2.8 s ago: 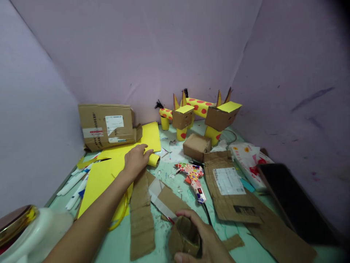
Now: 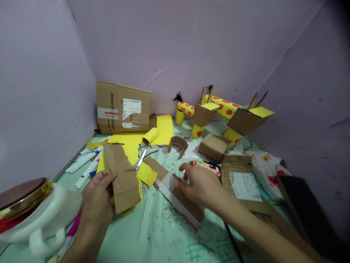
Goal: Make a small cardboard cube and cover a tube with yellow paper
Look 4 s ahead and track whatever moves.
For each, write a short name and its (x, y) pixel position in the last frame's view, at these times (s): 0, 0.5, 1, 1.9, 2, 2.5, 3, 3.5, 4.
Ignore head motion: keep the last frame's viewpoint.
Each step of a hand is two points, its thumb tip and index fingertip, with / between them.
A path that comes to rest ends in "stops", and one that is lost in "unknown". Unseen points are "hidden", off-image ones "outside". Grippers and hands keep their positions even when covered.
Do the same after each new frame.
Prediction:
plain brown cardboard strip: (122, 178) (125, 174) (127, 171) stops
long cardboard strip with white and red tape: (171, 188) (180, 204) (181, 214) (173, 203) (172, 200) (172, 193) (170, 191) (169, 189) (169, 188)
left hand: (117, 172)/(112, 176) (121, 172)/(116, 169) (180, 207)/(176, 211) (170, 200)/(160, 205) (166, 195)/(157, 204) (171, 204)/(160, 194) (169, 198)/(159, 194) (170, 195)/(159, 191) (172, 196)/(158, 191)
right hand: (179, 182)/(179, 173) (188, 204)/(192, 213) (192, 221)/(185, 231) (189, 251)/(177, 242) (194, 246)/(180, 237) (199, 238)/(182, 221) (199, 239)/(182, 230) (250, 240)/(237, 224) (258, 228)/(247, 206)

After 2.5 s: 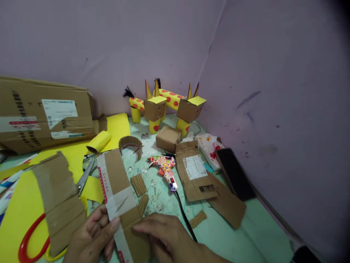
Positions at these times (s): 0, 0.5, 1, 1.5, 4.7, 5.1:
long cardboard strip with white and red tape: (120, 205) (118, 204) (118, 201) (118, 199) (128, 216) (110, 223)
left hand: (121, 217)/(113, 209) (118, 211)/(112, 209) (118, 208)/(111, 206) (120, 208)/(109, 206) (118, 225)/(121, 218) (102, 228)/(97, 234)
right hand: (152, 240)/(130, 232) (151, 241)/(133, 241) (194, 219)/(186, 208) (201, 204)/(197, 185) (152, 215)/(151, 192) (133, 227)/(136, 222)

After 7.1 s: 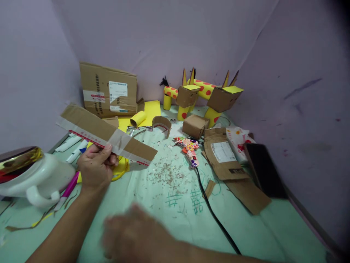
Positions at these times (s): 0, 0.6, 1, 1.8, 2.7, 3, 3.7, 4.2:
long cardboard strip with white and red tape: (110, 137) (131, 171) (169, 193) (167, 174) (168, 182) (167, 185) (172, 193) (168, 179)
left hand: (118, 146)/(109, 150) (133, 160)/(137, 156) (157, 201)/(169, 194) (164, 190)/(164, 197) (151, 173)/(154, 167) (163, 155)/(158, 149) (161, 171)/(163, 173) (162, 167)/(160, 170)

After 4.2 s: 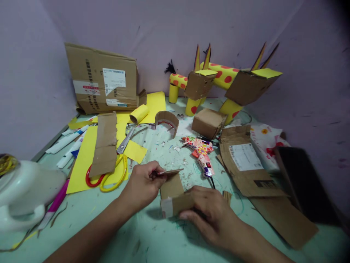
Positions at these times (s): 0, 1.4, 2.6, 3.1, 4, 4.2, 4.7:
long cardboard strip with white and red tape: (174, 194) (170, 194) (166, 175) (170, 173) (173, 184) stops
left hand: (166, 176)/(164, 180) (153, 157)/(148, 151) (165, 205)/(168, 212) (156, 186)/(156, 183) (163, 176)/(166, 175) (164, 176)/(167, 178) (162, 181)/(166, 187)
right hand: (182, 214)/(184, 219) (190, 229)/(174, 229) (180, 197)/(179, 204) (178, 201)/(179, 206) (178, 201)/(173, 201) (177, 199)/(177, 203) (179, 197)/(178, 201)

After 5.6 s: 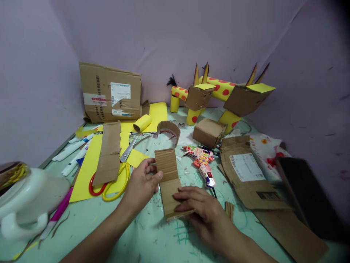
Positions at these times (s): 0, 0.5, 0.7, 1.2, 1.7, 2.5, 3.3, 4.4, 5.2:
short curled cardboard strip: (168, 129) (168, 129) (170, 129) (173, 170) (173, 178) (175, 184) (168, 180) (125, 142) (157, 126)
long cardboard strip with white and red tape: (171, 186) (169, 184) (169, 184) (172, 194) (172, 198) (175, 197) (174, 195) (169, 180) (174, 181)
left hand: (162, 170)/(158, 163) (163, 121)/(162, 116) (170, 123)/(168, 119) (156, 175)/(162, 182) (154, 199)/(163, 177) (168, 203)/(170, 174) (165, 202)/(164, 169) (123, 162)/(117, 153) (133, 142)/(129, 138)
right hand: (185, 211)/(176, 212) (183, 212)/(176, 212) (183, 214)/(175, 212) (182, 210)/(177, 209) (181, 206)/(183, 213) (185, 207)/(208, 217) (182, 195)/(182, 187) (191, 202)/(183, 203) (180, 229)/(181, 209)

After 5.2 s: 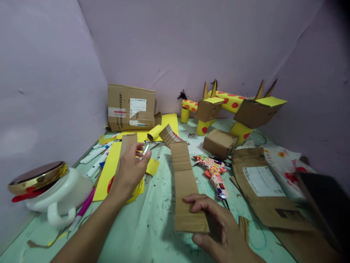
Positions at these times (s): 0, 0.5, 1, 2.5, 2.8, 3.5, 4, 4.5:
short curled cardboard strip: (170, 136) (175, 138) (180, 198) (181, 204) (180, 203) (183, 207) (201, 234) (207, 237)
long cardboard strip with white and red tape: (186, 188) (200, 178) (198, 170) (168, 157) (165, 153) (171, 154) (193, 173) (205, 175)
left hand: (149, 149)/(145, 146) (170, 126)/(169, 125) (180, 175)/(173, 176) (182, 171)/(177, 166) (180, 169)/(173, 164) (185, 172)/(183, 172) (201, 192)/(200, 192) (207, 208)/(207, 197)
right hand: (193, 235)/(194, 215) (208, 211)/(206, 207) (202, 206)/(203, 187) (191, 215)/(195, 241) (193, 209)/(192, 227) (190, 214)/(193, 246) (204, 189)/(200, 195) (205, 186)/(196, 181)

